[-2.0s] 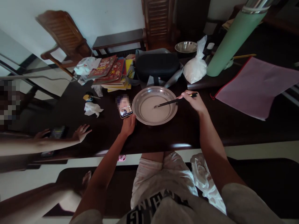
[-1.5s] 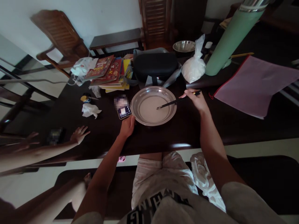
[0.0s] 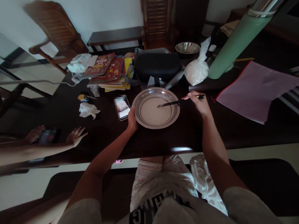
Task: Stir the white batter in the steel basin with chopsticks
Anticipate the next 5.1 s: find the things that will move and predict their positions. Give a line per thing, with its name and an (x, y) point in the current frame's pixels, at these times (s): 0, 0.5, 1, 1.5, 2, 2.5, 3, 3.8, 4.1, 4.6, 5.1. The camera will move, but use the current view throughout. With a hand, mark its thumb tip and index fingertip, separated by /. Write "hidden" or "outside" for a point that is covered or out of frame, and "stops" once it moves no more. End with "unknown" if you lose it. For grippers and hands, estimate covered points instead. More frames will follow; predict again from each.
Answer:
pair of black chopsticks: (180, 101) (180, 104) (176, 105) (177, 103) (183, 103) (180, 106) (176, 105) (175, 107) (183, 104) (180, 107) (177, 107)
right hand: (187, 94)/(184, 100) (186, 95)/(183, 101) (183, 97)/(180, 102) (184, 96)/(181, 101) (188, 94)/(184, 100) (186, 96)/(183, 102) (184, 98)/(180, 103) (183, 100)/(181, 104) (190, 93)/(185, 101) (186, 96)/(183, 104) (184, 98)/(181, 104)

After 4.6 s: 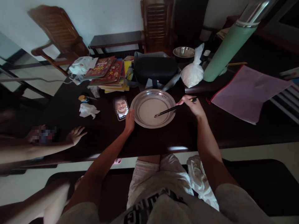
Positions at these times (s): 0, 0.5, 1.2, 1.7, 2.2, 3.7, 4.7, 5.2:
left hand: (134, 108)/(137, 108) (134, 108)/(137, 108) (134, 108)/(137, 108) (133, 108)/(137, 107) (132, 108)/(133, 110) (131, 109)/(132, 114) (132, 109)/(134, 115) (131, 109)/(134, 115)

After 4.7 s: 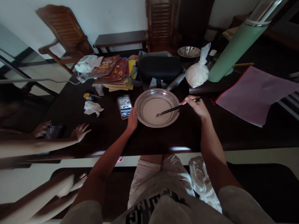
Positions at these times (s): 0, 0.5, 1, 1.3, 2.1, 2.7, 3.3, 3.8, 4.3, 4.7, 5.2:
pair of black chopsticks: (178, 107) (176, 107) (176, 105) (178, 108) (179, 109) (185, 106) (178, 108) (180, 105) (184, 104) stops
left hand: (136, 107)/(138, 113) (135, 107)/(138, 113) (138, 108)/(138, 114) (139, 111)/(139, 115) (143, 122)/(142, 125) stops
right hand: (185, 98)/(182, 104) (183, 99)/(180, 104) (184, 97)/(182, 103) (185, 98)/(182, 104) (188, 97)/(185, 104) (191, 95)/(187, 103) (186, 98)/(182, 102) (188, 96)/(183, 100) (190, 94)/(184, 99) stops

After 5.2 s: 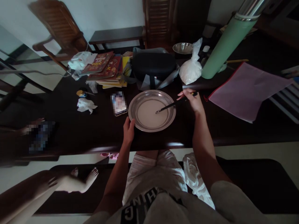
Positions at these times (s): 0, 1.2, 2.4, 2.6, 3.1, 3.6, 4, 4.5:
pair of black chopsticks: (176, 103) (173, 101) (170, 103) (175, 105) (170, 106) (168, 106) (168, 106) (169, 103)
right hand: (182, 91)/(177, 96) (180, 91)/(175, 96) (177, 93)/(173, 99) (179, 92)/(175, 98) (176, 94)/(172, 100) (174, 95)/(171, 99) stops

